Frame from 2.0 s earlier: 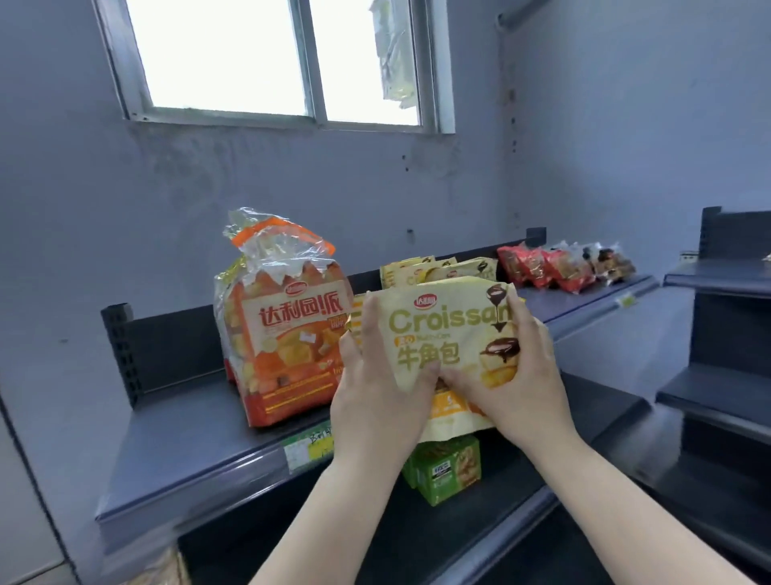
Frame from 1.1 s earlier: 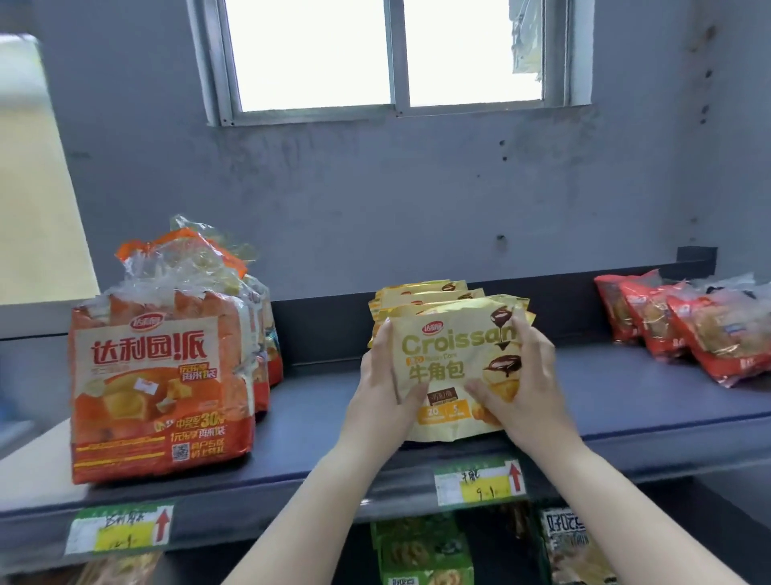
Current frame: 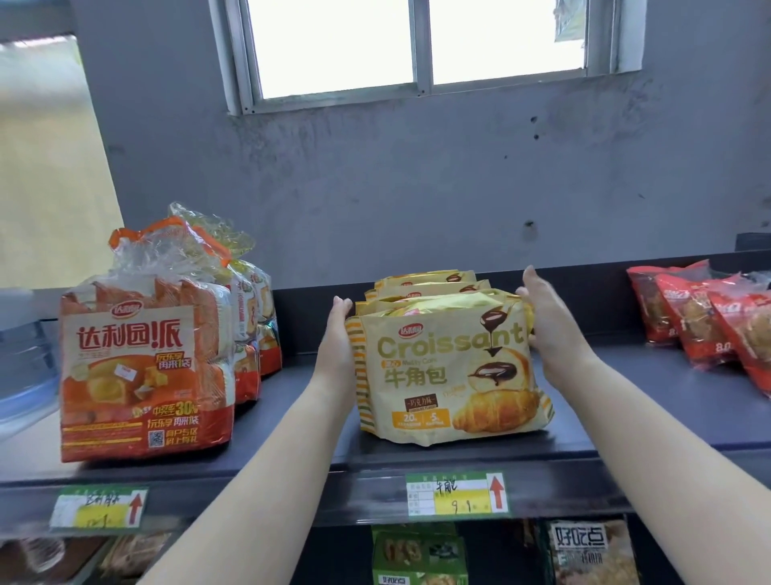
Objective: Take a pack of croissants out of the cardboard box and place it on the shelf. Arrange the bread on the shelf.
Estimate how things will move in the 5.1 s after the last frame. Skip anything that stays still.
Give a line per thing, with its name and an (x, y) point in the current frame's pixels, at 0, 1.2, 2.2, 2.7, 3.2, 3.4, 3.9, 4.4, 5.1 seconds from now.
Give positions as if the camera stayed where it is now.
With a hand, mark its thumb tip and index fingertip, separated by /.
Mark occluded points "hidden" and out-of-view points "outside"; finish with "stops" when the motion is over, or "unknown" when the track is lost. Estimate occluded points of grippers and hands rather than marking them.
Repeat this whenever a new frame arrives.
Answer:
yellow croissant pack: (451, 369) (429, 373) stops
orange bag of Daliyuan pies: (145, 364) (145, 364) (158, 364) (154, 364) (127, 358) (127, 358) hidden hidden hidden
red-wrapped bread pack: (655, 302) (655, 302) (655, 302) (655, 302) (655, 302) (655, 302) (655, 302) (655, 302) (674, 293)
left hand: (341, 296)/(373, 297) (144, 203)/(158, 173) (63, 264)/(104, 265) (71, 264)/(119, 275) (131, 262)/(177, 243) (291, 291)/(326, 267) (632, 364)/(637, 336) (678, 321)/(668, 307) (676, 271)/(659, 265)
right hand: (524, 265)/(506, 275) (341, 195)/(338, 185) (173, 255)/(217, 262) (200, 259)/(174, 283) (179, 247)/(211, 237) (340, 285)/(369, 273) (711, 365)/(704, 358) (719, 332)/(709, 326) (748, 251)/(718, 251)

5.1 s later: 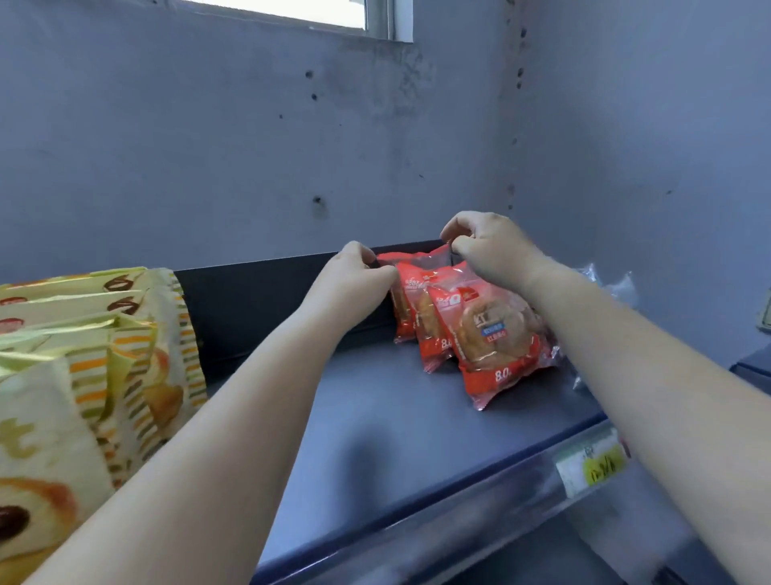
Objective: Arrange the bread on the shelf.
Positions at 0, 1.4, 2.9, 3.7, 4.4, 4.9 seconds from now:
red-wrapped bread pack: (412, 283) (412, 262) (412, 262) (412, 262) (412, 262) hidden
left hand: (391, 263)/(380, 255) (480, 291)/(419, 235) (596, 309)/(549, 268) (604, 308)/(547, 274) (234, 305)/(206, 285) unknown
right hand: (458, 238)/(438, 238) (503, 304)/(485, 220) (520, 219)/(518, 232) (508, 226)/(504, 240) (269, 278)/(266, 279) unknown

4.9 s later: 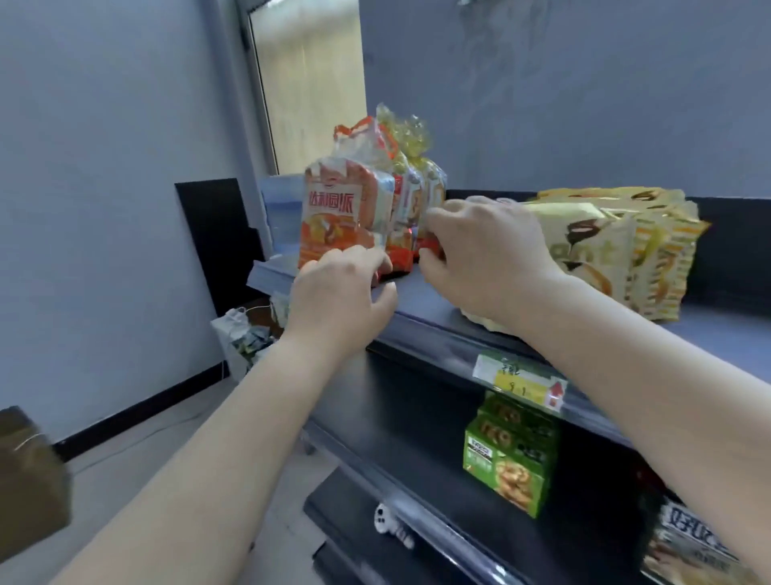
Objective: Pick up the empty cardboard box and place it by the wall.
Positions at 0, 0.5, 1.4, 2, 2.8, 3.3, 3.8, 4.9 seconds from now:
small empty cardboard box: hidden (184, 552) (184, 552) (184, 552) (185, 552) (162, 553) (115, 476) (91, 350)
left hand: (393, 275)/(389, 265) (117, 399)/(117, 389) (50, 450)/(53, 449) (111, 526)/(99, 518) (128, 577)/outside (101, 572)/(72, 582) (42, 488)/(16, 498) (22, 347)/outside
right hand: (424, 236)/(435, 237) (141, 372)/(154, 366) (99, 424)/(103, 425) (165, 499)/(174, 488) (213, 520)/(232, 493) (194, 514)/(221, 493) (152, 438)/(182, 429) (132, 326)/(152, 322)

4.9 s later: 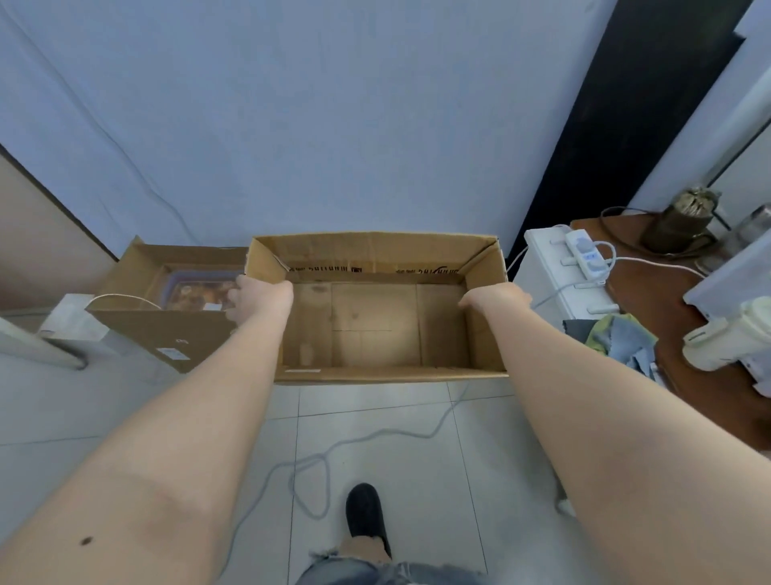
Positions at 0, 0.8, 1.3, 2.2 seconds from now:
small empty cardboard box: (377, 311) (387, 223) (386, 241) (392, 283)
left hand: (278, 288)/(242, 281) (327, 205)/(303, 208) (342, 229)/(326, 231) (359, 276)/(347, 276)
right hand: (460, 302)/(495, 296) (441, 213)/(461, 216) (429, 232)/(443, 237) (421, 277)/(435, 278)

